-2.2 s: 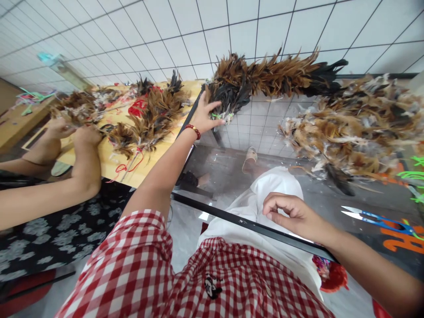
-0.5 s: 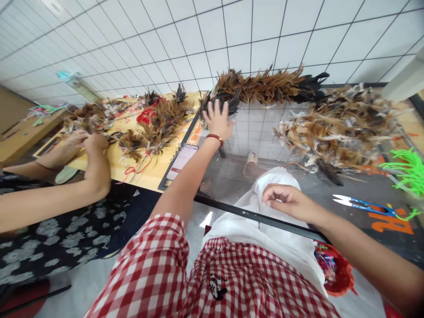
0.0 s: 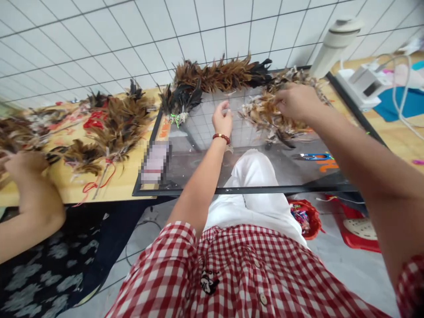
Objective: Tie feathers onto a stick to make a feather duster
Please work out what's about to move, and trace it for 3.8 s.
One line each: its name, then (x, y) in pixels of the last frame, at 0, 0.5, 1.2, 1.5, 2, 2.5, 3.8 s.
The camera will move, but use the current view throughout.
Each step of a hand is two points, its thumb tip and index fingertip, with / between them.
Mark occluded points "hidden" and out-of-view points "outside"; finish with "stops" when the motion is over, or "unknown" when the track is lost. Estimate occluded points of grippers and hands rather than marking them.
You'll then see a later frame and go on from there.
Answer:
blue thread snips: (316, 156) (316, 156) (316, 156) (316, 156) (316, 156) (316, 156) (305, 157)
small bunch of brown and white feathers: hidden hidden (248, 130) (248, 126) (250, 114) (248, 119) (228, 116)
left hand: (233, 106)/(230, 98) (232, 112)/(232, 102) (253, 121)/(251, 124) (250, 119)/(248, 122) (252, 116)/(253, 113) (248, 111)/(250, 118) (223, 102)/(229, 107)
right hand: (272, 103)/(276, 105) (262, 140)/(263, 139) (257, 110)/(260, 114) (267, 116)/(269, 116) (268, 117)/(268, 120) (275, 136)/(284, 138) (297, 157)/(308, 157)

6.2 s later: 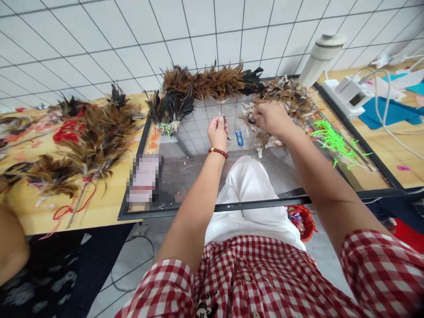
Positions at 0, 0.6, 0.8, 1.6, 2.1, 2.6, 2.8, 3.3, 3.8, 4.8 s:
small bunch of brown and white feathers: hidden (241, 126) (239, 124) (241, 122) (233, 121) (235, 122) (237, 121) (239, 123) (244, 124) (245, 126)
right hand: (256, 119)/(254, 121) (246, 122)/(241, 115) (248, 116)/(245, 114) (245, 120)/(244, 119) (252, 132)/(248, 132) (250, 114)/(248, 114) (246, 114)/(245, 118) (242, 124)/(247, 126) (246, 114)/(248, 118) (244, 117)/(247, 120)

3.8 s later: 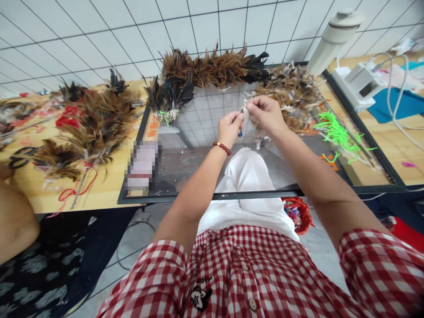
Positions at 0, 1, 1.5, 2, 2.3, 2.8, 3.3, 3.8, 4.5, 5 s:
left hand: (247, 109)/(244, 121) (249, 110)/(247, 120) (249, 105)/(248, 110) (248, 105)/(246, 118) (249, 104)/(247, 117) (247, 107)/(247, 117) (247, 104)/(246, 112) (245, 103)/(243, 116) (247, 109)/(247, 109) (244, 104)/(243, 111)
right hand: (245, 103)/(247, 108) (243, 105)/(247, 110) (242, 107)/(247, 110) (245, 102)/(243, 105) (243, 102)/(245, 110) (243, 104)/(244, 109) (243, 107)/(246, 113) (246, 112)/(239, 112) (244, 108)/(247, 112) (244, 111)/(239, 107)

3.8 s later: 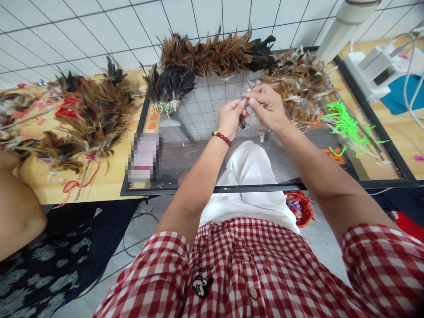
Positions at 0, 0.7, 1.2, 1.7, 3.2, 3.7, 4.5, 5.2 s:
small bunch of brown and white feathers: (244, 109) (249, 106) (245, 106) (247, 108) (249, 110) (255, 112) (258, 115) (249, 110)
left hand: (249, 92)/(247, 106) (251, 98)/(251, 99) (248, 93)/(247, 101) (251, 98)/(250, 101) (255, 97)/(253, 111) (263, 101)/(256, 113) (259, 111)/(256, 118) (256, 98)/(252, 110)
right hand: (251, 101)/(243, 102) (248, 97)/(251, 102) (248, 100)/(242, 96) (248, 99)/(248, 99) (254, 101)/(253, 104) (256, 100)/(257, 106) (265, 109)/(259, 110) (261, 98)/(261, 95)

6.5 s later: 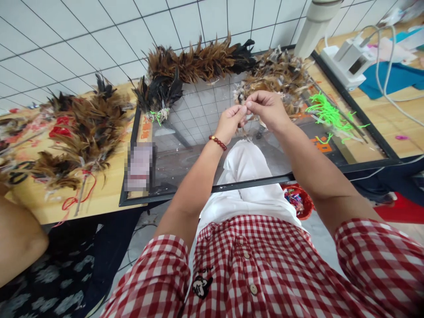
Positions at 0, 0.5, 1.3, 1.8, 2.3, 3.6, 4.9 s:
small bunch of brown and white feathers: (244, 112) (228, 108) (243, 110) (246, 112) (238, 111) stops
left hand: (249, 100)/(246, 113) (229, 93)/(231, 106) (246, 103)/(245, 114) (248, 104)/(245, 115) (238, 97)/(241, 107) (243, 99)/(243, 111) (239, 98)/(240, 108)
right hand: (237, 101)/(243, 107) (248, 138)/(250, 138) (247, 108)/(244, 110) (246, 105)/(245, 108) (249, 105)/(242, 107) (245, 97)/(247, 105) (246, 94)/(245, 99)

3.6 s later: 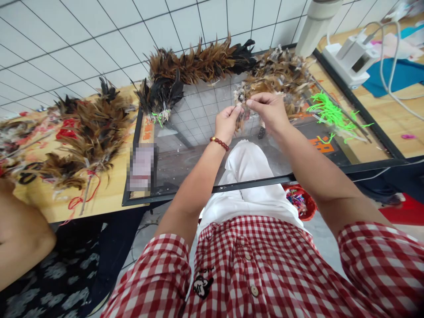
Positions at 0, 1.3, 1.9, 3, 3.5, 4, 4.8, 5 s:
left hand: (243, 100)/(244, 112) (239, 98)/(241, 108) (242, 100)/(243, 109) (250, 103)/(250, 110) (239, 100)/(241, 106) (247, 110)/(244, 116) (248, 100)/(248, 111) (237, 98)/(239, 106)
right hand: (245, 98)/(248, 106) (246, 95)/(246, 100) (242, 100)/(248, 106) (244, 97)/(249, 105) (266, 133)/(271, 126) (247, 119)/(249, 117) (244, 102)/(251, 106) (257, 94)/(264, 98)

